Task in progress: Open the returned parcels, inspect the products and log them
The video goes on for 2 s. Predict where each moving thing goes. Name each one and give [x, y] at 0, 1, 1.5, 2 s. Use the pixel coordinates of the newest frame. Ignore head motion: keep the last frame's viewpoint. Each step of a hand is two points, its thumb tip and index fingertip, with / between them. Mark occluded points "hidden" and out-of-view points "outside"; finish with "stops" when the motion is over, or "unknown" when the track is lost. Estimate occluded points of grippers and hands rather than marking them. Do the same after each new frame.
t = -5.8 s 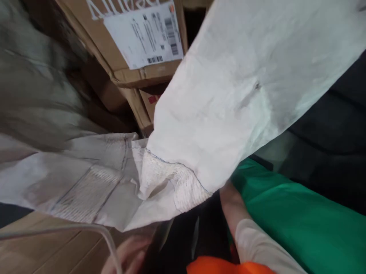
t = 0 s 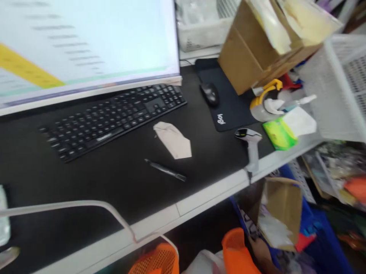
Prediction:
small white-capped bottle with white packet: [3, 228] outside outside [76, 181]

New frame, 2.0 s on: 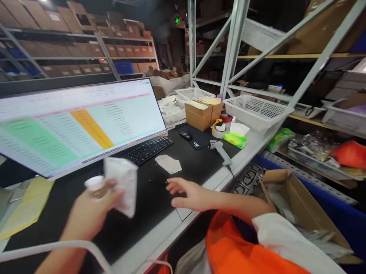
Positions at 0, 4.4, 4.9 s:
gray barcode scanner: [221, 151] hidden [215, 192]

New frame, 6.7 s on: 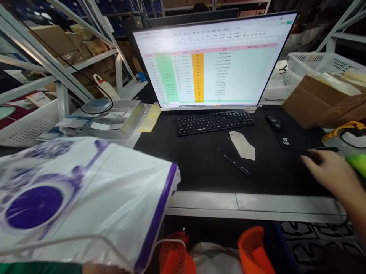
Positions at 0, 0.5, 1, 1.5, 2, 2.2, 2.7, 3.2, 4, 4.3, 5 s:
white and purple plastic mailer bag: [169, 177] [156, 174] [145, 172] [147, 173] [142, 161] [167, 167] [169, 180] [160, 197] [179, 187] [168, 192] [168, 189]
gray barcode scanner: [320, 178] [328, 168] stops
slim black utility knife: [235, 163] [235, 163] [235, 163] [235, 153] [261, 159] [261, 160] [261, 172] [208, 189] [248, 151] [259, 163] [259, 163]
right hand: [300, 157]/[303, 155] [235, 126]/[235, 122] [232, 149]/[233, 148] [240, 159]/[241, 161] [256, 169]/[258, 161] [261, 170]/[258, 158] [262, 187]/[256, 169] [217, 224]/[210, 195] [250, 164]/[248, 157] [171, 200]/[177, 190] [202, 227]/[215, 233]

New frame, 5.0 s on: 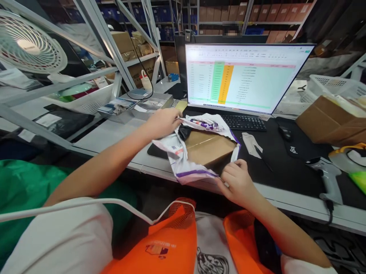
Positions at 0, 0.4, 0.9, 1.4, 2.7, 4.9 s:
white and purple plastic mailer bag: [196, 151] [197, 146] [201, 147] [200, 154] [206, 162] [201, 157]
flat taped cardboard box: [207, 148] [199, 141] [203, 151] [196, 150] [193, 144] [208, 142]
slim black utility knife: [264, 161] [264, 161] [264, 161] [264, 161] [264, 161] [273, 166]
left hand: [181, 120]/[177, 119] [182, 151]/[173, 150] [179, 163]/[169, 158] [169, 146]/[166, 149] [206, 122]/[203, 127] [213, 113]/[209, 117]
right hand: [216, 176]/[224, 184] [176, 166]/[191, 162] [183, 172]/[193, 178] [217, 193]/[226, 204] [225, 143]/[228, 153] [268, 169]/[271, 168]

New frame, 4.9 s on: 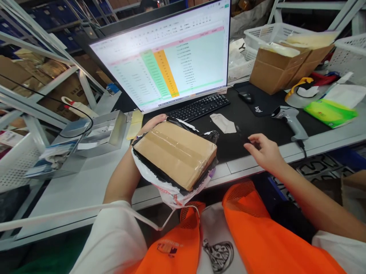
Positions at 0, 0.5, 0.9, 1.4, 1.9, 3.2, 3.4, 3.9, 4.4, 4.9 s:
white and purple plastic mailer bag: [174, 174] [175, 176] [177, 167] [179, 175] [146, 177] [152, 177] [151, 181] [152, 189] [156, 196] [153, 191]
flat taped cardboard box: [174, 152] [177, 154] [177, 152] [170, 157] [123, 168] [120, 185] [121, 188] [133, 174] [144, 174] [144, 174]
slim black utility knife: [247, 139] [223, 174] [216, 170] [258, 126] [197, 152] [163, 120] [169, 124] [106, 193] [99, 211] [91, 219]
left hand: [168, 115]/[166, 120] [133, 103]/[136, 115] [196, 187]/[189, 185] [168, 189]/[169, 194] [55, 188]/[65, 189] [159, 177]/[165, 179] [133, 198]/[127, 198] [61, 228]/[86, 194] [91, 220]/[87, 189] [93, 219]/[88, 189]
right hand: [244, 144]/[247, 141] [228, 176]/[223, 173] [225, 173]/[213, 169] [257, 132]/[254, 125] [205, 150]/[199, 145] [169, 126]/[163, 122] [176, 127]/[168, 120] [129, 180]/[116, 180] [126, 193]/[118, 193] [129, 202]/[115, 198]

